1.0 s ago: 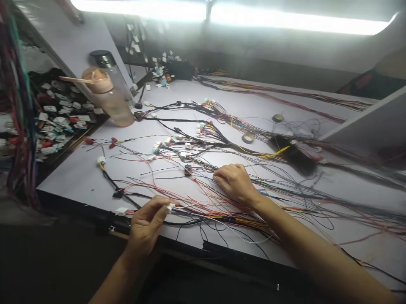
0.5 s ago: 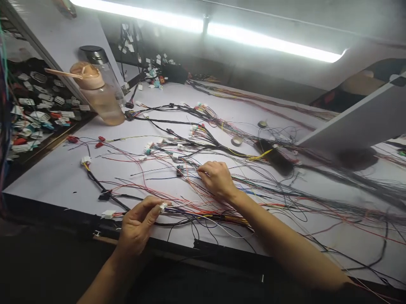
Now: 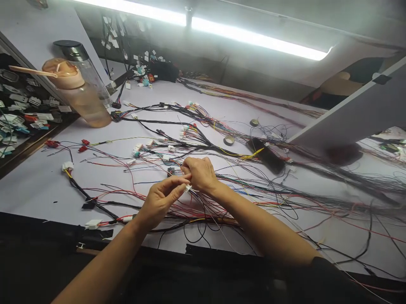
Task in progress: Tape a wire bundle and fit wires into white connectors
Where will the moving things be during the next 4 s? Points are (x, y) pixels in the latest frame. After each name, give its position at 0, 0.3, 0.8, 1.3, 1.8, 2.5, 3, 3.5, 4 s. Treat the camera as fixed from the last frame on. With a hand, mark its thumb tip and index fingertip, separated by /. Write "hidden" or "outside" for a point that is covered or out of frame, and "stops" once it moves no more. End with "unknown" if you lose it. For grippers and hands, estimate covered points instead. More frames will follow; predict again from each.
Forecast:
small white connector with wires: (188, 187) (185, 178) (185, 182) (183, 181) (184, 182) (178, 177) stops
thin loose wire: (190, 176) (202, 156) (229, 165) (219, 192) (177, 165) (201, 180) (186, 179) (191, 178) (195, 177)
left hand: (183, 189)/(186, 185) (184, 177)/(184, 175) (185, 183)/(186, 181) (183, 180)/(183, 178) (182, 180)/(184, 178) (177, 178)/(177, 174) stops
right hand: (183, 168)/(185, 171) (200, 155)/(201, 160) (228, 165)/(231, 173) (222, 199)/(217, 195) (180, 167)/(174, 164) (202, 180)/(201, 185) (185, 181)/(181, 177) (194, 181)/(191, 181) (195, 175)/(196, 180)

